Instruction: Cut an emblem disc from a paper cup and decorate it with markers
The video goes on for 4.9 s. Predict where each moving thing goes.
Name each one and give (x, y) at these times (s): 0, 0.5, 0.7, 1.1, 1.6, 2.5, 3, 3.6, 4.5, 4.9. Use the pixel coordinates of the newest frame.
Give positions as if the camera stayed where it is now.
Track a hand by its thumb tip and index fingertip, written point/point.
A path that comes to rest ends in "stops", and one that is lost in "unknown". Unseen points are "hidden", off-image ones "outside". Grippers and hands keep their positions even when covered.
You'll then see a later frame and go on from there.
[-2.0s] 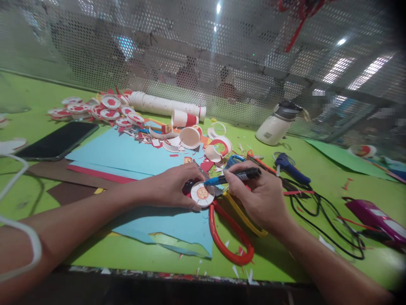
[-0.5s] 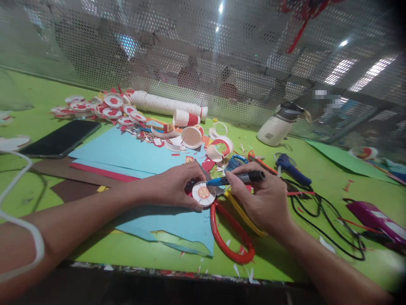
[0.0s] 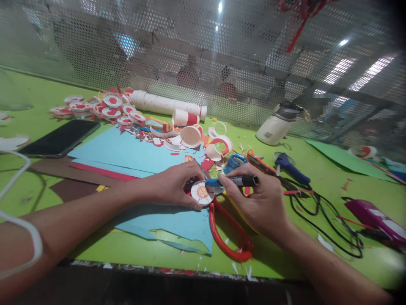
white paper disc with orange emblem: (202, 192) (202, 193) (203, 192) (203, 191) (208, 187) (196, 164) (197, 160) (193, 151) (203, 173) (209, 187)
black and blue marker: (233, 181) (234, 181) (246, 177) (263, 168) (282, 148) (255, 156) stops
large scissors with red and yellow handles: (225, 209) (225, 209) (225, 209) (225, 209) (225, 209) (225, 209) (225, 209) (223, 204) (274, 186) (278, 186)
left hand: (203, 211)/(207, 188) (203, 211)/(206, 187) (203, 210)/(206, 186) (203, 208)/(210, 185) (208, 201)/(212, 181) (200, 175)/(195, 160) (202, 170)/(194, 157) (199, 160)/(191, 146) (207, 185)/(205, 167) (211, 201)/(212, 183)
right hand: (221, 178)/(228, 185) (225, 176)/(231, 184) (236, 170)/(241, 178) (255, 160)/(253, 159) (269, 146)/(272, 152) (242, 153)/(245, 162) (273, 142)/(267, 147) (235, 228)/(221, 193) (276, 197)/(278, 189) (270, 184)/(271, 181)

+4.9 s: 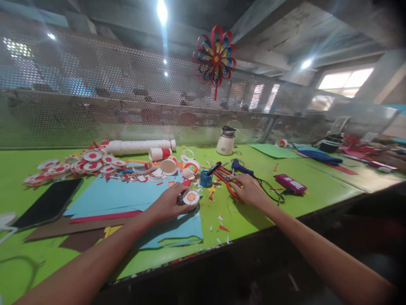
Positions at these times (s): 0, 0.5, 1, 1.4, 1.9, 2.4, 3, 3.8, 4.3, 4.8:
white paper disc with orange emblem: (191, 197) (193, 202) stops
black and blue marker: (214, 169) (208, 169) (208, 166) (211, 167) (217, 164) (205, 174) (202, 178) stops
left hand: (194, 206)/(192, 195) (197, 210)/(195, 198) (196, 214)/(195, 197) (197, 213)/(197, 198) (197, 214)/(195, 199) (196, 215)/(192, 200) (197, 216)/(193, 198) (197, 218)/(195, 198) (197, 213)/(196, 199) (198, 212)/(197, 199)
right hand: (229, 182)/(230, 180) (208, 162)/(208, 165) (205, 164)/(213, 171) (209, 168)/(210, 169) (220, 154)/(221, 160) (205, 172)/(205, 178) (200, 180)/(202, 184) (199, 181)/(201, 185) stops

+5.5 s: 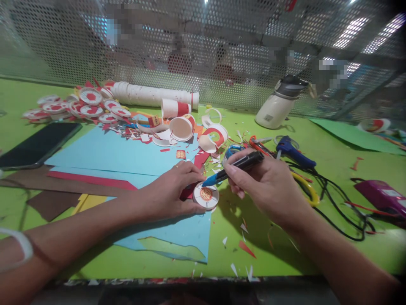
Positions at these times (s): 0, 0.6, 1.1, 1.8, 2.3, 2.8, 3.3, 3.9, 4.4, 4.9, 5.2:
black and blue marker: (233, 170) (230, 172) (229, 172) (236, 167) (232, 170) (231, 170) (228, 172) (235, 170) (232, 170) (231, 172) (233, 179)
right hand: (223, 168)/(225, 172) (221, 169)/(223, 174) (221, 169)/(224, 177) (226, 166)/(231, 172) (220, 168)/(225, 174) (221, 168)/(224, 175) (216, 172)/(221, 177) (225, 166)/(229, 175) (221, 168)/(224, 174) (220, 171)/(222, 176) (219, 180)/(229, 188)

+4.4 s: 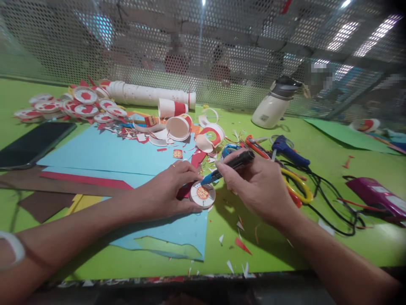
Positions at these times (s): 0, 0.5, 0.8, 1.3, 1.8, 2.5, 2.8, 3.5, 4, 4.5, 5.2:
black and blue marker: (228, 169) (227, 171) (228, 178) (245, 170) (240, 164) (238, 167) (228, 173) (226, 175) (225, 175) (224, 176) (236, 173)
left hand: (202, 207)/(205, 186) (203, 208)/(205, 188) (203, 208)/(206, 189) (204, 208)/(208, 187) (203, 215)/(198, 183) (205, 209)/(204, 188) (203, 210)/(199, 190) (204, 210)/(197, 192) stops
right hand: (217, 166)/(220, 173) (216, 169)/(218, 175) (215, 179)/(225, 186) (230, 161)/(244, 177) (229, 154)/(237, 167) (229, 155)/(237, 167) (214, 171)/(220, 174) (213, 174)/(217, 178) (211, 174)/(217, 178) (210, 177)/(217, 181) (219, 166)/(229, 178)

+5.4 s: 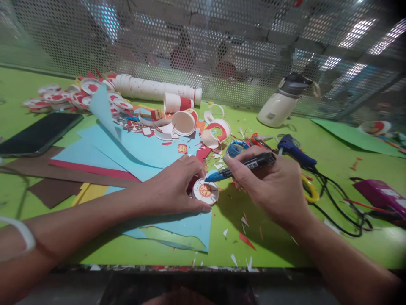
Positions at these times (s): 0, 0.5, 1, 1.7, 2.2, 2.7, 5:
black and blue marker: (240, 169) (236, 168) (234, 169) (234, 175) (241, 170) stops
right hand: (224, 162)/(233, 172) (221, 164)/(229, 172) (220, 165)/(228, 174) (217, 171)/(228, 182) (225, 163)/(235, 176) (221, 165)/(232, 176) (221, 165)/(236, 178)

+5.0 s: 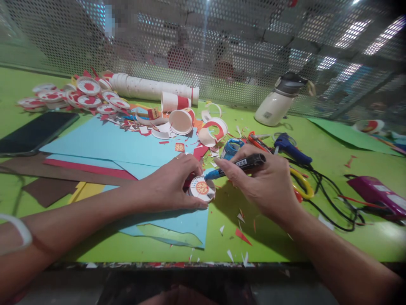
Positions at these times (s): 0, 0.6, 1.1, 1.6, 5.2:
black and blue marker: (234, 168) (233, 170) (234, 169) (247, 162) (232, 168)
right hand: (216, 162)/(232, 174) (215, 162)/(236, 181) (216, 161)/(234, 179) (230, 151)/(234, 164) (212, 165)/(224, 175)

